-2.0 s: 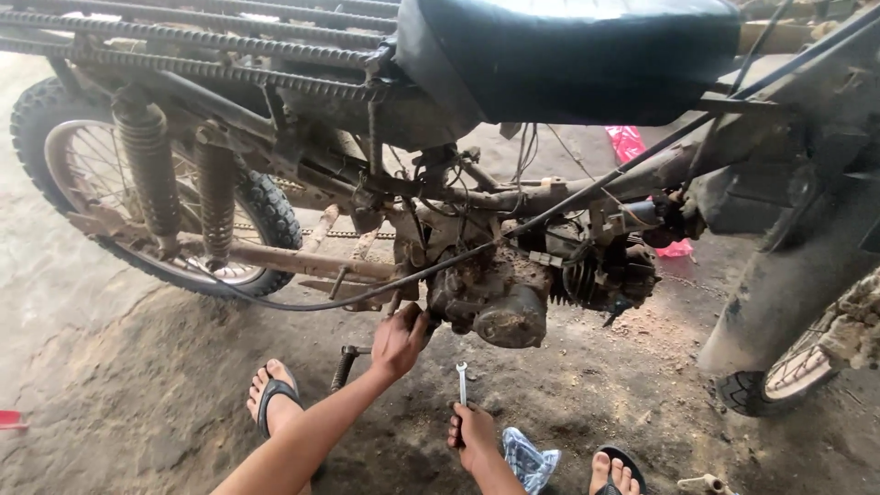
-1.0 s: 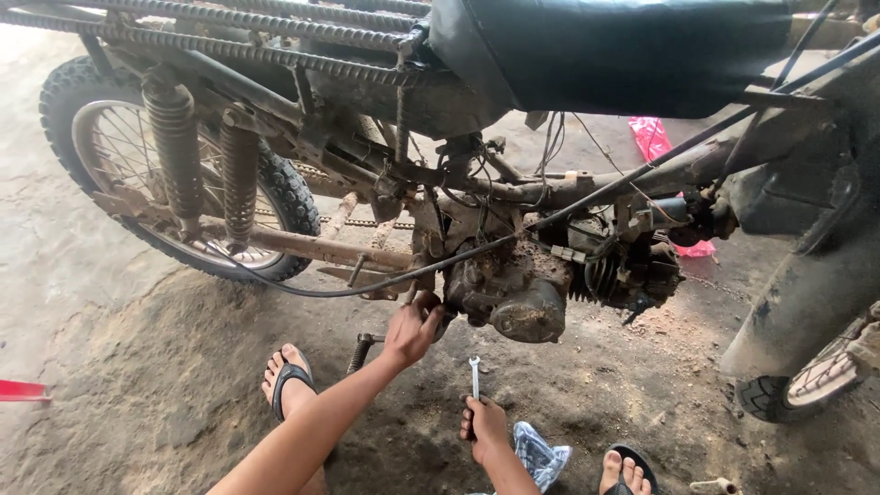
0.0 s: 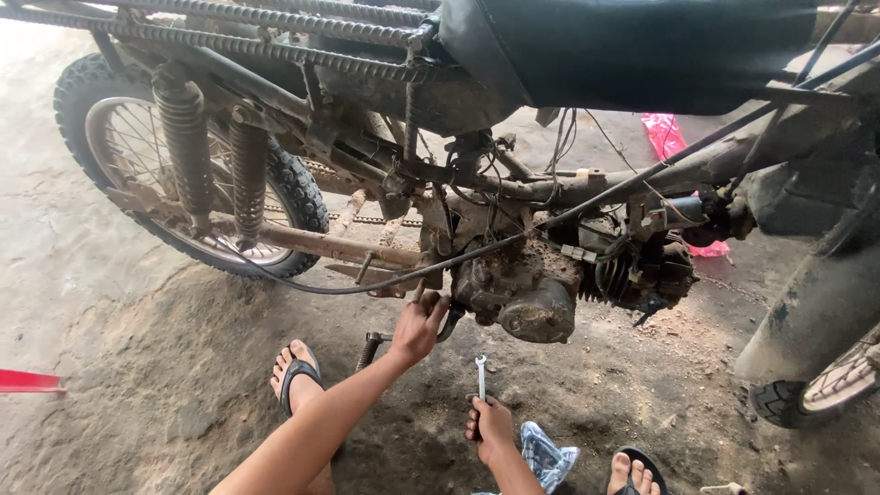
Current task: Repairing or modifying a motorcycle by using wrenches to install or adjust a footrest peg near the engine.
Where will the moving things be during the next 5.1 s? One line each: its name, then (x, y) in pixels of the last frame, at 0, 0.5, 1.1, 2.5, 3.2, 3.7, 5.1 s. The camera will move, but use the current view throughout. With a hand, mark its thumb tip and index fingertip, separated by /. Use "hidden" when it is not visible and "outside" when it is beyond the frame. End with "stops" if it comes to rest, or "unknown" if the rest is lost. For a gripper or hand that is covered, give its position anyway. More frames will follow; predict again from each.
silver combination wrench: (481, 382) (481, 383) (479, 381) (481, 364) (477, 337) (486, 332) hidden
old dirty kick-start lever: (388, 337) (388, 337) (388, 337) (413, 330) (405, 326) (400, 311) (406, 326)
left hand: (446, 297)/(442, 316) (448, 301)/(431, 316) (443, 295)/(428, 335) (403, 341)/(398, 356) (401, 325)/(383, 328) (366, 277)/(383, 299) (377, 293)/(370, 323)
right hand: (477, 401)/(470, 400) (477, 401)/(471, 400) (475, 400)/(467, 399) (476, 387)/(464, 387) (476, 353)/(472, 355) (485, 339)/(478, 348) (486, 324)/(489, 314)

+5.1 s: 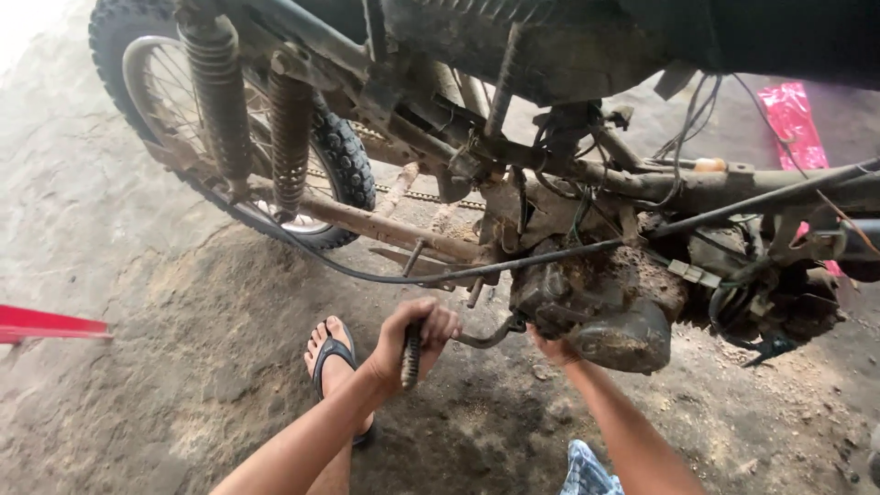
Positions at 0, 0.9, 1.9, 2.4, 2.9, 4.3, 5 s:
silver combination wrench: hidden (480, 393) (479, 422) stops
old dirty kick-start lever: (454, 336) (445, 439) (403, 456) stops
clear printed plastic bag: (588, 472) (588, 472) (588, 472) (588, 472) (588, 472) (588, 472) outside
left hand: (425, 297)/(414, 329) (474, 427)/(452, 428) (504, 331)/(496, 343) (467, 399)/(458, 420) (465, 450)/(455, 446) (467, 458)/(479, 460) (457, 467)/(461, 459)
right hand: (528, 323)/(532, 313) (481, 404)/(494, 414) (493, 408)/(493, 388) (515, 388)/(510, 383) (503, 362)/(510, 340) (498, 401)/(498, 391) outside

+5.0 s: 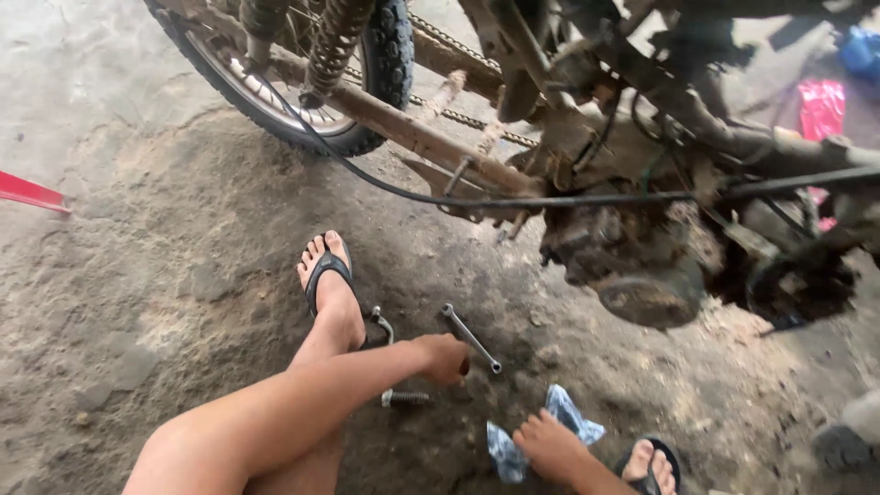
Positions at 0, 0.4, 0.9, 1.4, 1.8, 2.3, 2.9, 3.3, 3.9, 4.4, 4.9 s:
clear printed plastic bag: (546, 432) (543, 435) outside outside outside (694, 490) outside outside (603, 454) (592, 381) (532, 395)
shiny kick-start lever with black grip: (546, 432) (530, 402) (587, 458) (603, 440) (652, 427) (624, 415) (626, 422) (621, 426) (619, 386) (618, 250) (587, 277)
left hand: (456, 381)/(457, 375) (526, 385)/(489, 389) (618, 423)/(608, 438) (623, 404)/(615, 393) (659, 414)/(647, 411) (614, 391)/(613, 387) (615, 395)/(611, 404) (629, 408)/(659, 397) (637, 390)/(622, 367) (586, 234)/(573, 228) (559, 265)/(538, 268)
right hand: (528, 449)/(524, 440) (529, 408)/(530, 374) (576, 453)/(563, 419) (605, 452)/(596, 386) (615, 427)/(644, 385) (576, 421)/(613, 387) (625, 433)/(625, 396) (667, 415)/(627, 400) (635, 386)/(596, 366) (580, 394)/(541, 386) (490, 411)/(481, 391)

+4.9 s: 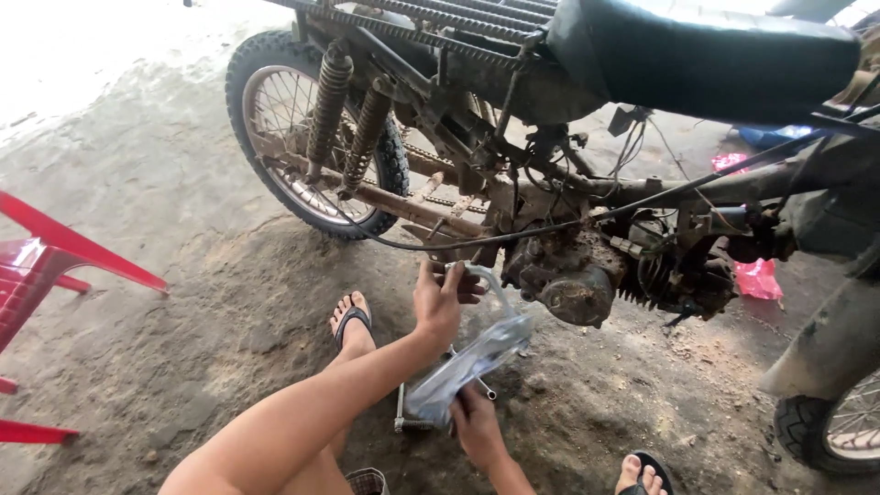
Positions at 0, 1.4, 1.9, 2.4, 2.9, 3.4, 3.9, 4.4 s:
clear printed plastic bag: (467, 368) (406, 490) (406, 490) (406, 490) (406, 490) hidden hidden hidden
shiny kick-start lever with black grip: (480, 272) (509, 367) stops
left hand: (459, 265)/(451, 270) (516, 337)/(507, 322) (510, 312)/(510, 320) (512, 311)/(511, 327) (510, 308)/(505, 335) stops
right hand: (454, 406)/(448, 391) (515, 351)/(513, 335) (522, 348)/(517, 334) (526, 348)/(519, 336) (523, 347)/(519, 332) (532, 345)/(522, 334) stops

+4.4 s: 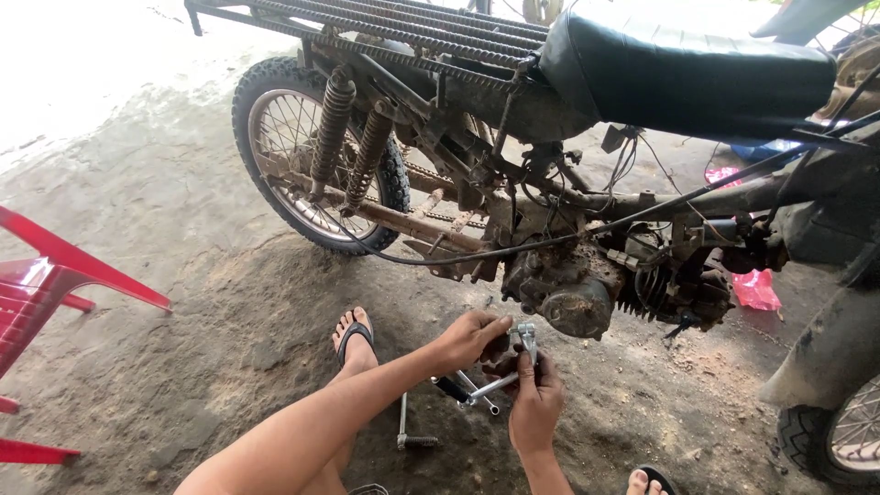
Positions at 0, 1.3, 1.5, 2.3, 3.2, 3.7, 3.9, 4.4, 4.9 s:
shiny kick-start lever with black grip: (500, 382) (495, 368) (478, 353) (498, 303) (504, 308) (505, 307) (502, 302) (506, 301) (464, 316)
small silver bolt: (513, 327) (481, 301) (484, 299) hidden (487, 266) (487, 263) (485, 266) (481, 271) (478, 276)
left hand: (510, 322)/(499, 349) (466, 306)/(470, 323) (473, 295)/(470, 317) (512, 272)/(493, 278) (518, 275)/(496, 277) (515, 273)/(497, 275) (512, 272)/(494, 269) (508, 276)/(496, 274) (471, 278)/(467, 276)
right hand: (527, 358)/(516, 347) (532, 362)/(520, 348) (509, 348)/(504, 339) (490, 322)/(492, 318) (491, 329)/(491, 337) (491, 328)/(494, 335) stops

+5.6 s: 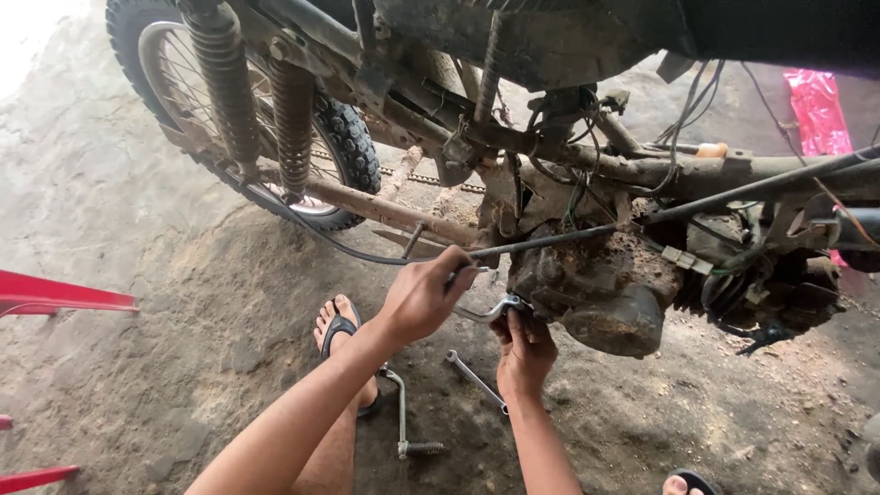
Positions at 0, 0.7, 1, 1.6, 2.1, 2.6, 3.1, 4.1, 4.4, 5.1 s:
shiny kick-start lever with black grip: (472, 315) (504, 315) hidden hidden hidden (544, 280) (530, 289) (545, 287) (541, 287) (492, 312)
small silver bolt: (483, 268) (531, 298) (532, 307) (531, 306) (545, 311) (558, 315) (541, 307) hidden hidden hidden
left hand: (472, 269)/(466, 273) (521, 296)/(512, 292) (517, 294)/(515, 295) (508, 284)/(512, 298) (516, 295)/(518, 297) (533, 300)/(542, 245) (521, 299)/(533, 268) (518, 294)/(539, 266) (515, 292)/(536, 265) (496, 277)/(482, 277)
right hand: (515, 316)/(518, 318) (513, 314)/(519, 321) (511, 309)/(519, 326) (517, 316)/(520, 313) (531, 318)/(536, 298) (563, 326)/(573, 299) (534, 308)/(540, 315) (540, 311)/(540, 317) (553, 312)/(550, 307) (533, 299)/(528, 291)

